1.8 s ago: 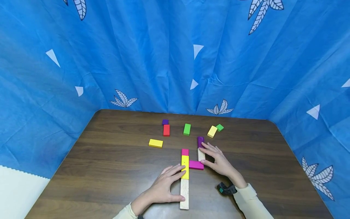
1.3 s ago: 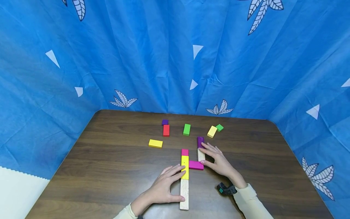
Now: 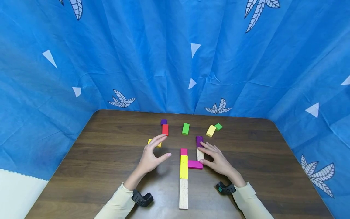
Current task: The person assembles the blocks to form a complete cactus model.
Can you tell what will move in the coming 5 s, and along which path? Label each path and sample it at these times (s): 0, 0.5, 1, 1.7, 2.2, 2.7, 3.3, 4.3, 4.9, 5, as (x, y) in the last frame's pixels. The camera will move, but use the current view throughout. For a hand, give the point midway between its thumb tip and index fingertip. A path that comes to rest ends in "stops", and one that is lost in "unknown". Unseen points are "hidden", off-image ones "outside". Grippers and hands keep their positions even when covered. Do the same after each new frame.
green rectangular block: (186, 129) (186, 129) (186, 129) (186, 128) (186, 129) (185, 130) (185, 138) (184, 142) stops
left hand: (168, 146) (178, 130) (185, 126) (183, 128) (184, 129) (183, 130) (183, 139) (183, 143) stops

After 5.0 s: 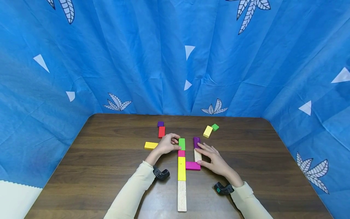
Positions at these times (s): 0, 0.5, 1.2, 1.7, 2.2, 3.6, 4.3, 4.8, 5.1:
left hand: (180, 144) (180, 144) (179, 144) (180, 143) (180, 167) (183, 179) stops

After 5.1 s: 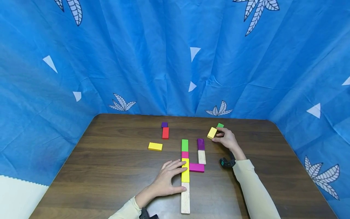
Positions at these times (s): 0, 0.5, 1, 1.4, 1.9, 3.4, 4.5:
pale yellow block: (212, 133) (212, 133) (211, 133) (201, 128) (189, 130) (185, 134) (185, 134)
right hand: (216, 134) (216, 134) (214, 133) (203, 129) (191, 130) (187, 135) (193, 131)

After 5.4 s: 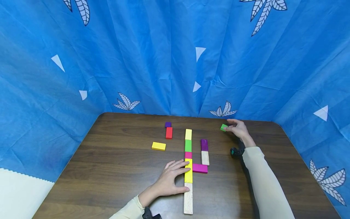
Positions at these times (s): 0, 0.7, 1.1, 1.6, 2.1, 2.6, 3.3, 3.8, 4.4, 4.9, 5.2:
small green cube: (224, 128) (224, 128) (221, 128) (204, 122) (193, 122) (190, 126) stops
right hand: (227, 124) (227, 128) (225, 128) (206, 122) (195, 123) (191, 126) (190, 127) (190, 127) (198, 125) (208, 137) (210, 145)

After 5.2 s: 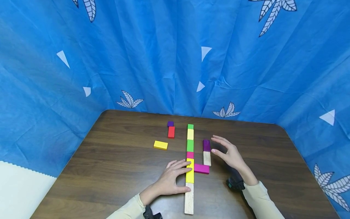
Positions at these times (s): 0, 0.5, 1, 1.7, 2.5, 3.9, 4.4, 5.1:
bright yellow short block: (161, 145) (161, 145) (161, 145) (161, 145) (161, 145) (180, 146) stops
right hand: (212, 146) (208, 155) (207, 159) (207, 159) unknown

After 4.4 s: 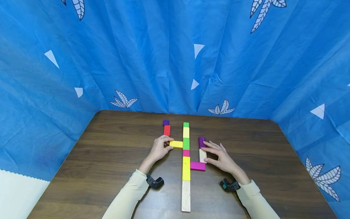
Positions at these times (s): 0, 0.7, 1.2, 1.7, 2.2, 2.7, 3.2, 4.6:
left hand: (173, 145) (170, 139) (163, 132) (164, 131) (164, 132) (166, 132) (168, 134) (168, 136)

